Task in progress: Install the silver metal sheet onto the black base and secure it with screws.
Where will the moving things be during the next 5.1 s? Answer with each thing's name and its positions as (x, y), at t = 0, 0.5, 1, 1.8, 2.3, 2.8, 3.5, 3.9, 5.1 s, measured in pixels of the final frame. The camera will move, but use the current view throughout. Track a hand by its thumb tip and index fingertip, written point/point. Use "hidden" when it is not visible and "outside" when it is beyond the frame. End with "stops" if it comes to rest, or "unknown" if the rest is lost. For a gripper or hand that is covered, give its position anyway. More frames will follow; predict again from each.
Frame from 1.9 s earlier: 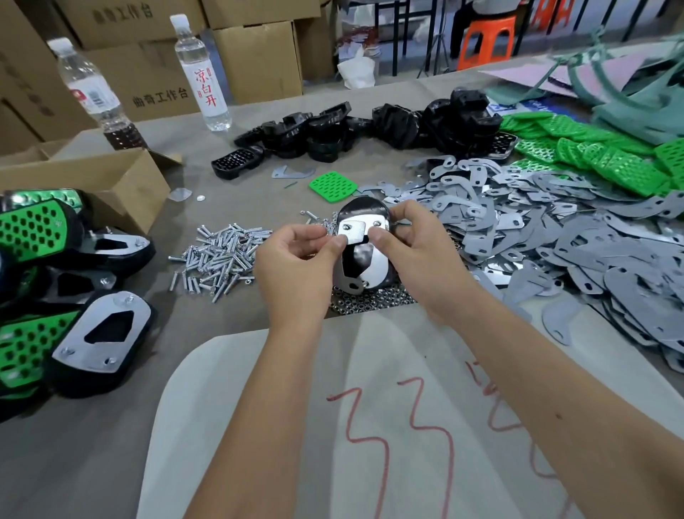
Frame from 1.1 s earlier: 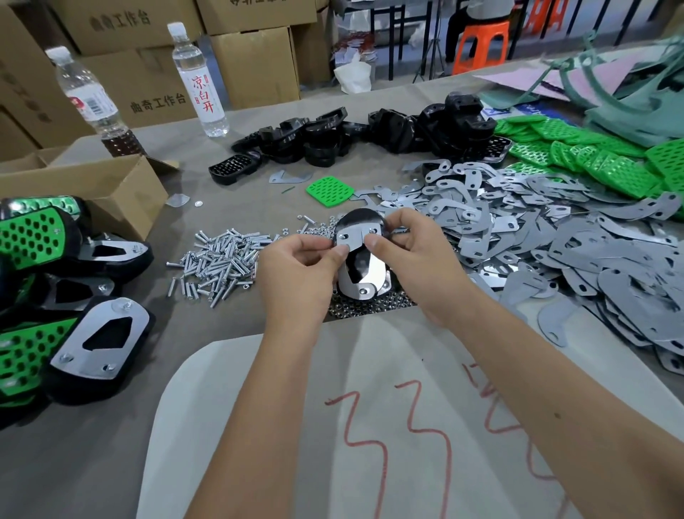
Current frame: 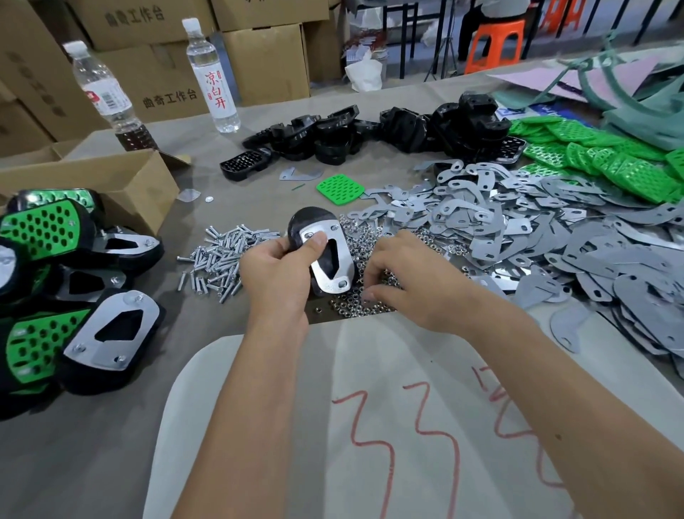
black pedal base with silver plate and green insert: (323, 251) (321, 246) (354, 253) (362, 265) (364, 272) (366, 277) (367, 278) (367, 278) (362, 272)
small silver nut: hidden hidden (355, 235) (364, 240) (368, 245) (370, 249) (368, 250) (368, 250) (363, 244)
left hand: (325, 238)/(321, 242) (326, 238)/(306, 232) (367, 242)/(343, 239) (368, 250)/(361, 239) (361, 250)/(364, 248) (359, 248)/(367, 253) (357, 249)/(364, 254) (354, 251)/(363, 256) (349, 247)/(363, 253)
right hand: (358, 294)/(370, 293) (364, 258)/(371, 262) (363, 243)/(361, 232) (369, 245)/(366, 232) (374, 248)/(370, 238) (375, 252)/(372, 242) (371, 257)/(373, 245) (374, 252)/(368, 242) (380, 231)/(370, 235)

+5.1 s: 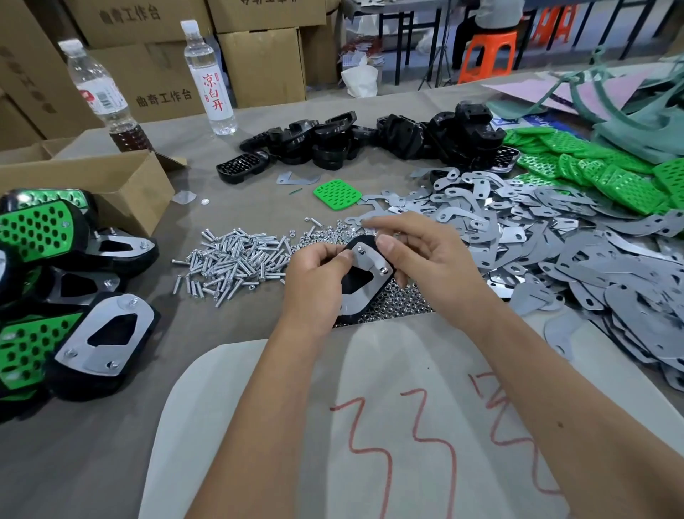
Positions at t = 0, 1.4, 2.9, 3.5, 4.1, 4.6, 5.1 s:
black pedal base with silver plate and green insert: (360, 278) (339, 259) (360, 265) stops
small silver nut: (361, 250) (327, 238) (356, 241) hidden hidden hidden hidden
left hand: (347, 253)/(361, 259) (335, 247)/(324, 246) (362, 246)/(346, 244) (360, 238)/(349, 246) (357, 238)/(347, 242) (361, 239)/(345, 244) (356, 243)/(340, 246)
right hand: (378, 237)/(368, 241) (378, 253)/(386, 252) (376, 258)/(376, 246) (378, 254)/(383, 250) (377, 250)/(381, 247) (374, 257)/(379, 250) (400, 220)/(398, 259)

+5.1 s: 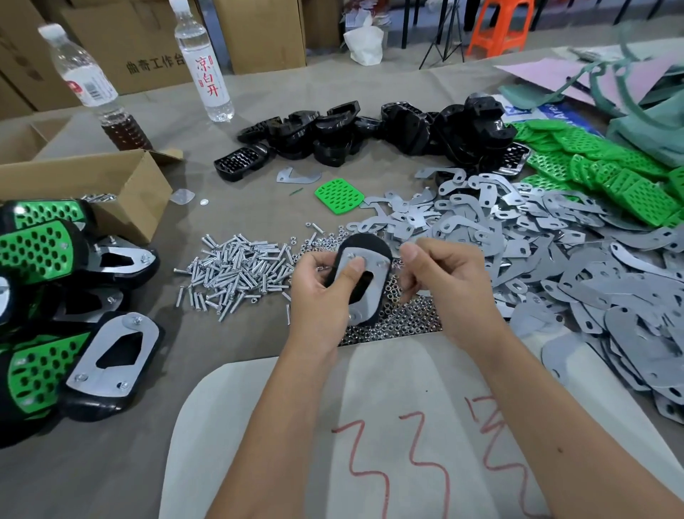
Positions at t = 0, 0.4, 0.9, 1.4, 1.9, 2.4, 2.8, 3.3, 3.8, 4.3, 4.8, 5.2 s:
black pedal base with silver plate and green insert: (360, 278) (341, 270) (355, 276) (361, 281) (364, 281) (377, 276) (372, 273) (370, 272) (356, 275) (364, 275) (359, 273) (354, 272)
small silver nut: (377, 264) (376, 262) (374, 259) hidden hidden hidden hidden hidden (375, 257) (379, 251) (371, 246) (367, 245)
left hand: (358, 259)/(342, 261) (334, 251)/(327, 258) (356, 254)/(339, 256) (362, 261)/(337, 268) (369, 263)/(340, 269) (385, 274)/(352, 273) (377, 272)/(347, 274) (377, 265)/(343, 268) (359, 265)/(332, 266) (367, 266)/(343, 266) (359, 261)/(329, 272) (354, 260)/(329, 270)
right hand: (403, 245)/(400, 280) (412, 240)/(417, 299) (376, 268)/(371, 256) (384, 260)/(386, 258) (384, 260)/(386, 262) (402, 239)/(410, 271) (398, 240)/(403, 263) (389, 240)/(403, 260) (379, 258)/(381, 257) (383, 260)/(382, 255) (371, 269)/(366, 238) (367, 269)/(369, 235)

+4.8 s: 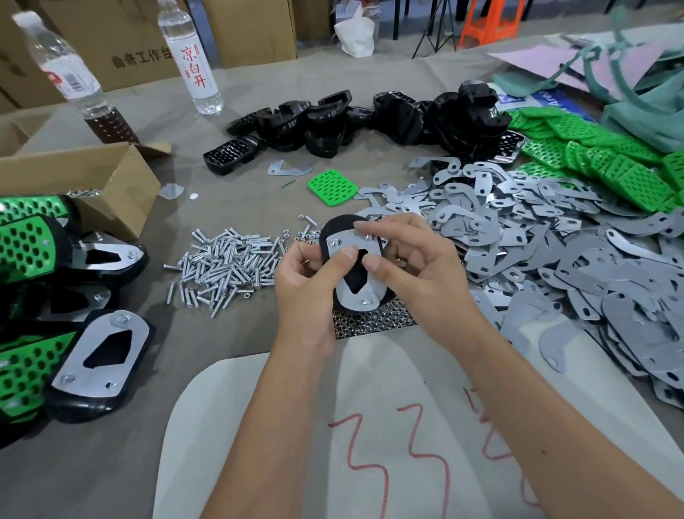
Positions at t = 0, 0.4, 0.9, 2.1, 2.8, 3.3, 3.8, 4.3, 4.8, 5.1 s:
black pedal base with silver plate and green insert: (354, 264) (348, 264) (311, 252) (364, 267) (327, 252) (330, 249) (337, 250) stops
small silver nut: (336, 242) (330, 242) (283, 241) (356, 246) (307, 239) (310, 235) (312, 242) (310, 245) (320, 241) (317, 239)
small silver nut: (366, 237) (361, 236) (310, 222) hidden (331, 225) (334, 220) (330, 221) (330, 222) (342, 223) (336, 219)
small silver nut: hidden hidden hidden hidden (349, 277) (354, 272) (368, 260) (363, 268) (366, 272) (363, 266)
left hand: (354, 252)/(323, 264) (348, 251)/(323, 262) (305, 243)/(298, 241) (364, 261)/(336, 264) (322, 252)/(304, 260) (335, 251)/(324, 237) (355, 260)/(341, 239) (353, 265)/(343, 244) (353, 259)/(342, 243) (351, 257)/(338, 241)
right hand: (366, 260)/(360, 228) (362, 260)/(363, 225) (374, 276)/(386, 267) (382, 246)/(383, 246) (349, 281)/(350, 275) (359, 274)/(357, 269) (372, 263)/(371, 256) (369, 270)/(361, 264) (381, 268)/(368, 267) (368, 267)/(367, 260)

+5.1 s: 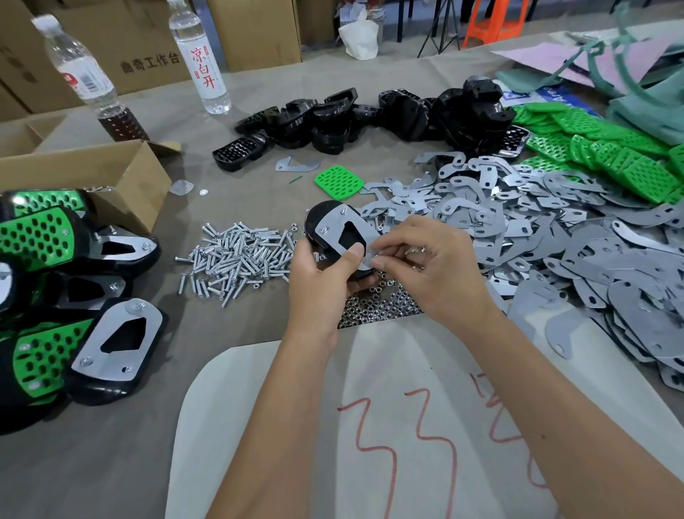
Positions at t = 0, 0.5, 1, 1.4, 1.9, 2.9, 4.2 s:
small silver nut: (325, 230) (320, 230) (323, 232) (322, 230) (324, 226) (309, 229) (320, 229)
small silver nut: (343, 211) (339, 210) (341, 212) (340, 208) (342, 207) (325, 207) (336, 213)
right hand: (375, 257)/(374, 250) (379, 253)/(373, 244) (380, 254)/(370, 248) (383, 255)/(368, 248) (379, 251)/(376, 243) (389, 239)/(380, 251) (383, 250)/(369, 221)

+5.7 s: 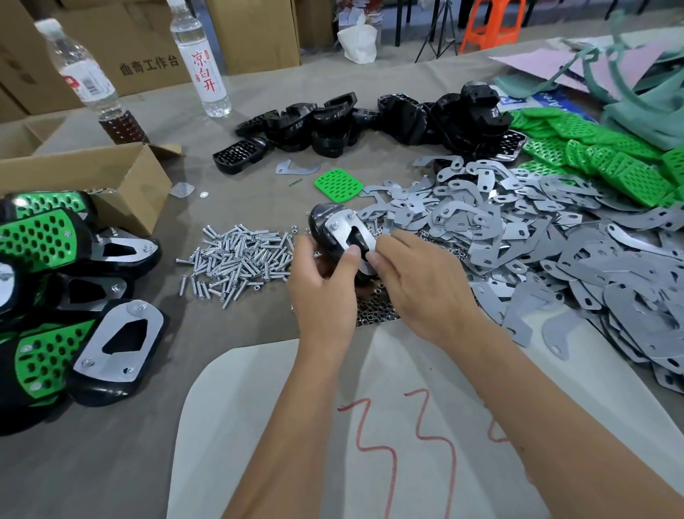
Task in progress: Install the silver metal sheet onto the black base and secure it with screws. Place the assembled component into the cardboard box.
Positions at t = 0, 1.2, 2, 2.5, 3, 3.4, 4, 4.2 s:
black pedal base with silver plate and green insert: (344, 240) (354, 229) (361, 227) (370, 237) (78, 272) (65, 311) (64, 325) (64, 325)
left hand: (351, 249)/(340, 247) (373, 249)/(353, 218) (348, 239)/(327, 228) (364, 254)/(340, 234) (61, 297)/(29, 262) (58, 340)/(52, 301) (305, 194)/(311, 183) (308, 162)/(315, 154)
right hand: (374, 249)/(387, 267) (395, 234)/(403, 259) (383, 248)/(379, 248) (383, 242)/(381, 249) (140, 280)/(123, 259) (134, 303)/(89, 301) (337, 161)/(336, 134) (332, 160)/(326, 101)

